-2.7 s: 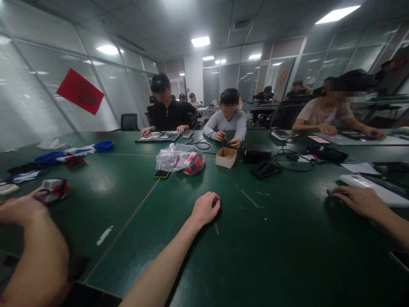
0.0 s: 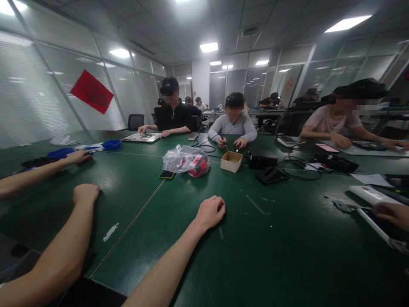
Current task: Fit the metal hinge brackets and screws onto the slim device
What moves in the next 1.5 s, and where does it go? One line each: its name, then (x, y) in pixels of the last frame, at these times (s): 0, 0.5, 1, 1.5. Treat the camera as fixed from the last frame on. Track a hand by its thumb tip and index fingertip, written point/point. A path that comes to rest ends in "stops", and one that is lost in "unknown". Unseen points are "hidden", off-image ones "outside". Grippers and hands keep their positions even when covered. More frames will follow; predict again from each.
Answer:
right hand: (376, 211)/(377, 213) (377, 211)/(378, 213) (381, 211)/(384, 215) (336, 191)/(336, 193)

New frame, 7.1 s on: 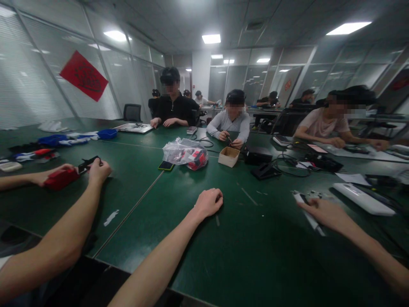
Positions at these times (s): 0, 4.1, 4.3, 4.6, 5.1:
left hand: (221, 199)/(222, 199) (237, 193)/(234, 199) unknown

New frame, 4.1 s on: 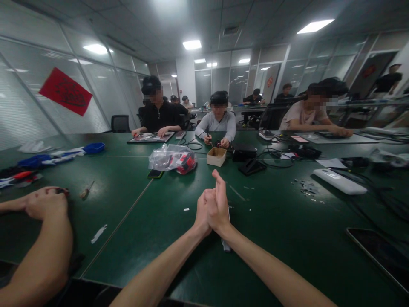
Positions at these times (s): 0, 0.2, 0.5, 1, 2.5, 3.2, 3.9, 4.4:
pile of small screws and washers: (307, 188) (307, 188) (307, 188) (307, 188) (307, 188) (307, 188) (297, 183) hidden
right hand: (207, 190)/(213, 172) (207, 191)/(213, 173) (207, 193)/(212, 174) (211, 191)/(217, 172) (233, 207)/(230, 208) (233, 208)/(231, 208) (289, 181)/(296, 178) unknown

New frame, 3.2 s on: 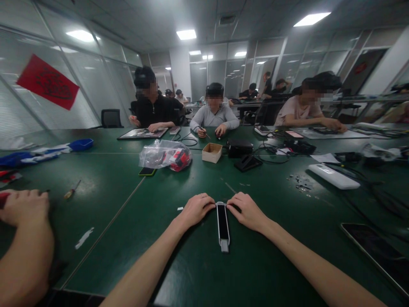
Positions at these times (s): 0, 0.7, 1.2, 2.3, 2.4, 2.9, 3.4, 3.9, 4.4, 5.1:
metal hinge bracket: hidden hidden hidden (258, 213) (259, 214) (259, 214) (258, 210) (258, 206) (257, 202) (272, 193)
pile of small screws and washers: (302, 183) (292, 180) hidden (254, 210) (255, 211) (255, 211) (250, 205) (247, 200) (250, 201) (250, 203)
right hand: (228, 207)/(226, 207) (284, 177)/(291, 174) unknown

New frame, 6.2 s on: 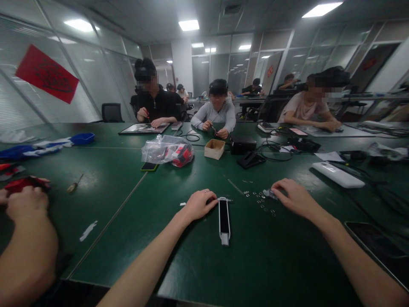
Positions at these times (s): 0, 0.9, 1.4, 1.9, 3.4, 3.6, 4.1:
metal hinge bracket: (270, 194) hidden hidden hidden (277, 202) stops
right hand: (272, 191)/(271, 194) (275, 213)/(272, 214) (267, 212)/(269, 213) (252, 205)/(254, 207) (234, 200)/(228, 198) stops

